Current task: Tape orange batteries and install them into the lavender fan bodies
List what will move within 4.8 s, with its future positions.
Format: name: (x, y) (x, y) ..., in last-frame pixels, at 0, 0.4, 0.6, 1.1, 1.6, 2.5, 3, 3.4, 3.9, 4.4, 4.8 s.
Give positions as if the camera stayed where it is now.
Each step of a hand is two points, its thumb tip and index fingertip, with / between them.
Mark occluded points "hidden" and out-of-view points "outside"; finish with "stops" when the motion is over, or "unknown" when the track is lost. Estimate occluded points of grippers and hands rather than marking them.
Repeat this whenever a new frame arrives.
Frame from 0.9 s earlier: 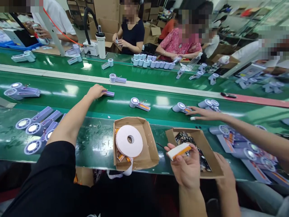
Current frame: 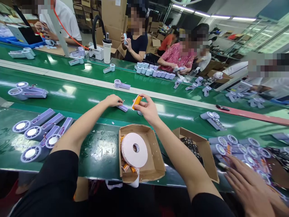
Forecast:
white foam tape roll: (135, 149) (135, 149) (135, 149) (135, 149) (135, 149) (131, 148) (120, 149) (123, 151) (128, 154) (133, 155) (138, 147)
orange battery: (136, 102) (126, 103) (126, 107) (135, 110) (144, 112) (161, 117) stops
orange battery: hidden hidden hidden hidden hidden (151, 167) (136, 163) (182, 179) (182, 187) (203, 185) (196, 168)
lavender fan body: (120, 106) (121, 106) (123, 106) (123, 104) (132, 106) (157, 114) stops
left hand: (121, 104)/(121, 103) (123, 100)/(123, 102) (124, 100)/(124, 102) (124, 95)/(124, 91) unknown
right hand: (133, 106)/(137, 97) (126, 107)/(124, 100) (126, 110)/(123, 105) (135, 111)/(133, 105) (166, 176)/(166, 173) (125, 197)/(128, 205) (134, 161)/(137, 158) (162, 175)/(171, 167) (163, 185)/(162, 159) (187, 174)/(174, 152) (192, 164)/(205, 159)

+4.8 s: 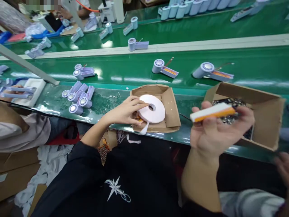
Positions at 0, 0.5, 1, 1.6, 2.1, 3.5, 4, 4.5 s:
white foam tape roll: (151, 108) (152, 112) (152, 112) (152, 112) (152, 112) (105, 95) (127, 106) (135, 111)
orange battery: (213, 113) (205, 121) (206, 34) (154, 65) (147, 75) (184, 71) stops
orange battery: hidden hidden hidden hidden hidden (143, 118) (171, 104) (168, 112)
lavender fan body: (87, 99) (92, 94) (138, 71) (145, 75) (144, 74) (177, 67) stops
left hand: (140, 122)/(146, 105) (96, 96)/(96, 98) (137, 74)/(137, 73) (141, 77)/(142, 77) (148, 71)/(149, 71) (118, 112)/(113, 95) (121, 118)/(129, 110) (125, 120)/(143, 116)
right hand: (213, 114)/(240, 107) (197, 121)/(218, 116) (187, 46)/(210, 22) (151, 72)/(152, 63) (148, 80)/(147, 76) (142, 122)/(140, 122) (164, 106)/(165, 104) (162, 119)/(162, 104)

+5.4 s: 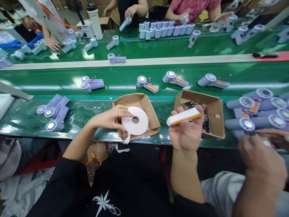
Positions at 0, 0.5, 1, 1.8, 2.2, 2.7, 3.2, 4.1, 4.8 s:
white foam tape roll: (135, 121) (135, 121) (135, 121) (135, 121) (135, 121) (135, 120) (126, 115) hidden (113, 118)
orange battery: (184, 117) (188, 131) (127, 75) (134, 86) (132, 91) (150, 87) stops
orange battery: hidden hidden hidden hidden hidden hidden hidden (125, 110) (147, 122)
lavender fan body: (91, 86) (101, 87) (120, 87) (125, 88) (125, 89) (144, 85) stops
left hand: (126, 127)/(132, 116) (102, 88)/(102, 89) (120, 90)/(119, 90) (126, 84)/(127, 86) (129, 83)/(129, 85) (131, 121)/(140, 114) (120, 127)/(129, 121) unknown
right hand: (182, 120)/(195, 108) (180, 128)/(192, 120) (122, 80)/(122, 68) (128, 88)/(127, 82) (129, 93)/(128, 91) (154, 121)/(151, 119) (142, 133)/(142, 131) (125, 117)/(123, 117) (148, 118)/(149, 101)

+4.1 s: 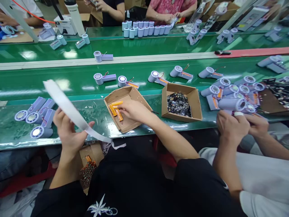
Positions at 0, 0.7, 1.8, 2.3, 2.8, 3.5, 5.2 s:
white foam tape roll: hidden (107, 116) (128, 132) (127, 111) (127, 111) (127, 111) (59, 105)
orange battery: (118, 107) (140, 114) (209, 101) (186, 127) (140, 75) (125, 84) (137, 79)
lavender fan body: (103, 78) (103, 78) (103, 78) (120, 75) (115, 79) (119, 81) (131, 78)
right hand: (119, 114)/(117, 115) (143, 109)/(141, 94) (189, 101)/(189, 91) (187, 126)/(197, 119) (136, 75)/(137, 65) (123, 85)/(121, 83) (116, 118)/(119, 117)

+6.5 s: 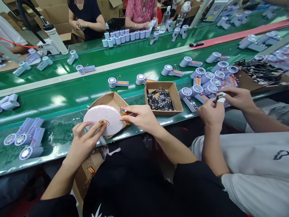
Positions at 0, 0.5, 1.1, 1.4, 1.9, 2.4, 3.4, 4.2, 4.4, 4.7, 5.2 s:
white foam tape roll: (104, 121) (115, 133) (112, 119) (112, 119) (112, 119) (112, 119) (114, 119) (61, 117) (74, 121) (85, 123) (104, 129)
orange battery: (125, 116) (139, 108) (154, 108) (141, 106) (103, 85) (104, 94) hidden (103, 95) stops
orange battery: hidden hidden hidden hidden hidden hidden hidden (104, 123) (104, 125) (107, 113) (123, 113)
lavender fan body: (33, 148) (33, 148) (34, 144) (58, 123) (96, 95) (98, 93) (92, 94) stops
left hand: (95, 134)/(107, 125) (118, 149)/(123, 138) (48, 139)/(41, 140) (67, 122)/(63, 118) (100, 94)/(100, 96) (102, 88)/(103, 92) (108, 131)/(115, 123) (77, 131)/(66, 117) (81, 134)/(74, 120) (85, 136)/(85, 125) (97, 142)/(102, 134)
right hand: (119, 120)/(119, 111) (142, 104)/(146, 99) (152, 108)/(162, 100) (140, 109)/(151, 96) (106, 93)/(106, 83) (106, 97)/(103, 93) (127, 113)/(125, 113) (104, 147)/(107, 145) (103, 124)/(105, 120) (105, 119)/(103, 117) (122, 120)/(127, 113)

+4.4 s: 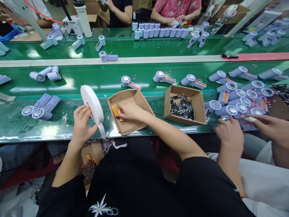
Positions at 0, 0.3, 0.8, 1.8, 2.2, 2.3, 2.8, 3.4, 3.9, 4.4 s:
white foam tape roll: (92, 105) (102, 109) (120, 121) (131, 122) (129, 121) (128, 118) (133, 123) (134, 113) (131, 113) (131, 113)
orange battery: (120, 116) (128, 105) (159, 109) (170, 106) (159, 112) (156, 110) (164, 107) (154, 124) (156, 126) (158, 129)
left hand: (97, 120)/(95, 105) (100, 123)/(105, 113) (113, 132)/(121, 125) (124, 130)/(135, 127) (123, 128)/(135, 125) (121, 127)/(135, 124) (138, 140)/(144, 134) (149, 128)/(146, 114) (156, 134)/(159, 137) (59, 106)/(54, 103)
right hand: (118, 115)/(120, 111) (124, 111)/(121, 108) (153, 116)/(161, 110) (166, 110)/(172, 107) (156, 118)/(158, 113) (155, 118)/(155, 110) (162, 113)/(163, 100) (147, 131)/(151, 120) (143, 138)/(139, 133) (155, 135)/(158, 124)

